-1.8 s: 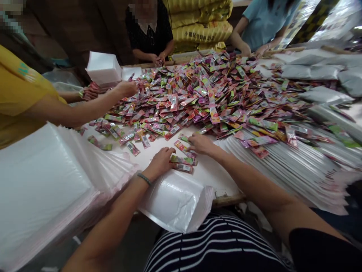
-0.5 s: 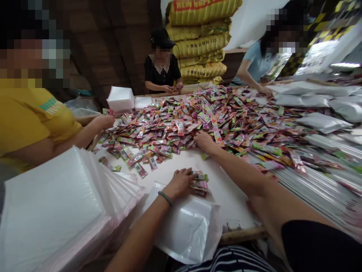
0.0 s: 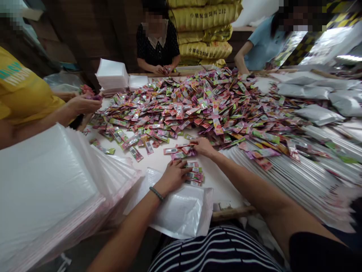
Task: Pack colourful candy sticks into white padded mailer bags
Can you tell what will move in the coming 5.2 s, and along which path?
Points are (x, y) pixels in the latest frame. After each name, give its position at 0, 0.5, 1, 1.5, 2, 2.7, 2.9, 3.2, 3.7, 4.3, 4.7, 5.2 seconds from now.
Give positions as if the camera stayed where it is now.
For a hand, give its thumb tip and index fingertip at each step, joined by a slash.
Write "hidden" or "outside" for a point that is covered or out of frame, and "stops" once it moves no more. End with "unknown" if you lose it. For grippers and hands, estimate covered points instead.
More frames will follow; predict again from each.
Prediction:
white padded mailer bag: (174, 207) (174, 207) (174, 207) (174, 207) (174, 207) (168, 198) (168, 201) (170, 223) (172, 184) (170, 178) (227, 172) (201, 157)
bunch of colourful candy sticks: (193, 174) (190, 175) (188, 169) (187, 166) (191, 165) (190, 163) (194, 161) (187, 177) (218, 167) (214, 157) (208, 142) (196, 156)
left hand: (189, 178)/(192, 170) (186, 180)/(190, 173) (184, 178)/(190, 170) (181, 176)/(180, 150) (185, 176)/(185, 148) (177, 216)/(183, 195) (172, 217)/(177, 194) (156, 237)/(165, 210) (181, 198)/(183, 172) (200, 191)/(200, 163) (207, 168)/(209, 140) (215, 165)/(190, 142)
right hand: (193, 146)/(187, 144) (186, 154)/(184, 154) (177, 152)/(171, 148) (188, 170)/(190, 150) (184, 151)/(186, 141) (197, 167)/(189, 158) (201, 170)/(193, 155) (187, 196)/(183, 170) (217, 177)/(213, 158) (200, 183)/(191, 175) (265, 158)/(223, 123) (214, 188)/(235, 121)

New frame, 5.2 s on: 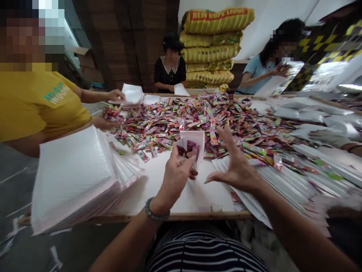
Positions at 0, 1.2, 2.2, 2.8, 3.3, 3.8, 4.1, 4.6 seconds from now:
white padded mailer bag: (191, 151) (198, 164) (200, 200) (199, 196) (197, 206) (198, 207) stops
bunch of colourful candy sticks: (188, 150) (196, 171) hidden hidden hidden hidden hidden hidden
left hand: (199, 155)/(185, 142) (192, 185)/(186, 168) (194, 163)/(194, 160) (189, 164)/(187, 162) (184, 174)/(182, 171) (177, 184)/(188, 179) (171, 188)/(183, 181) (178, 201)/(178, 209)
right hand: (199, 173)/(214, 126) (203, 182)/(201, 176) (190, 157)/(185, 157) (237, 207)/(234, 204) (201, 172)/(202, 172) (214, 186)/(206, 183) (214, 191)/(204, 184) (176, 202)/(174, 194)

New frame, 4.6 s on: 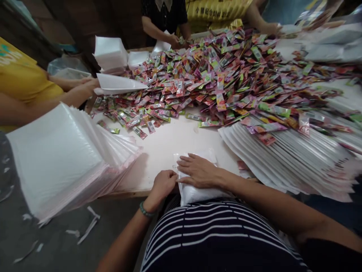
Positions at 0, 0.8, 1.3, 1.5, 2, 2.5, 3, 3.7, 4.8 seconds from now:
white padded mailer bag: (201, 180) (206, 157) hidden hidden hidden hidden hidden hidden hidden
bunch of colourful candy sticks: hidden hidden hidden hidden hidden (163, 132) (177, 140) (181, 150) (189, 161)
left hand: (178, 176)/(179, 183) (175, 149)/(171, 147) unknown
right hand: (177, 178)/(175, 170) (205, 135)/(213, 132) unknown

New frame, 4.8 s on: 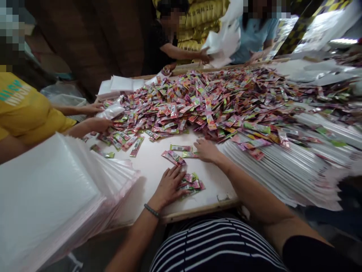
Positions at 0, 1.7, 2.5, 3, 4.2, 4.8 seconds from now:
white padded mailer bag: (45, 193) (45, 193) (45, 193) (45, 193) (83, 180) (153, 162)
bunch of colourful candy sticks: (190, 184) (187, 179) (185, 189) (181, 184) (196, 168) (198, 188)
left hand: (189, 194)/(185, 174) (180, 171)/(179, 162) (184, 202)/(178, 176) (121, 202)/(109, 188) (94, 195)/(101, 183) (168, 173)/(170, 169)
right hand: (195, 154)/(191, 149) (189, 158)/(183, 153) (190, 207)/(182, 176) (186, 195)/(181, 177) (196, 175)/(192, 164) (210, 187)/(203, 185)

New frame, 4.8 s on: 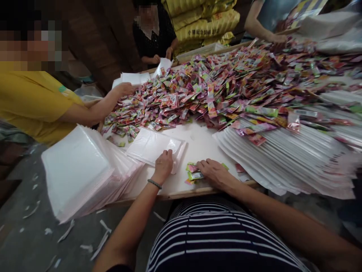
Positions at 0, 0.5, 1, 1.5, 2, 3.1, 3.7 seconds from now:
bunch of colourful candy sticks: (195, 172) (179, 150) (178, 155) (179, 154) (183, 153) (188, 159) (182, 154)
left hand: (169, 158)/(171, 155) (160, 157)/(163, 150) (169, 154)/(171, 151) (173, 154)/(175, 152) (177, 153)/(175, 151) (176, 153)/(176, 149) (176, 152)/(178, 148)
right hand: (207, 171)/(201, 170) (184, 158)/(179, 149) (186, 152)/(183, 150) (182, 154)/(181, 145) (181, 153)/(180, 153) (202, 166)/(196, 165) (181, 159)/(178, 155)

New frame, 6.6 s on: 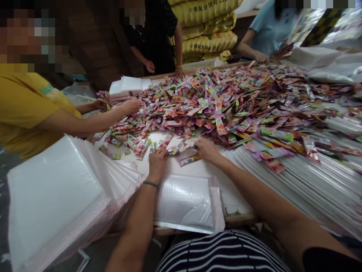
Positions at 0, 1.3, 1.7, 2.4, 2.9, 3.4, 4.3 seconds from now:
bunch of colourful candy sticks: (188, 157) (173, 167) (173, 167) (173, 167) (176, 166) (182, 165) (206, 169)
left hand: (167, 156)/(169, 153) (176, 160)/(172, 151) (158, 153)/(160, 150) (168, 152)/(170, 146) (182, 158)/(185, 153) (184, 167)/(184, 157) (204, 231)/(206, 223)
right hand: (196, 150)/(193, 151) (179, 144)/(171, 144) (173, 156)/(170, 157) (196, 128)/(194, 129) (193, 140)/(190, 141) (190, 165)/(181, 148) (193, 166)/(190, 156)

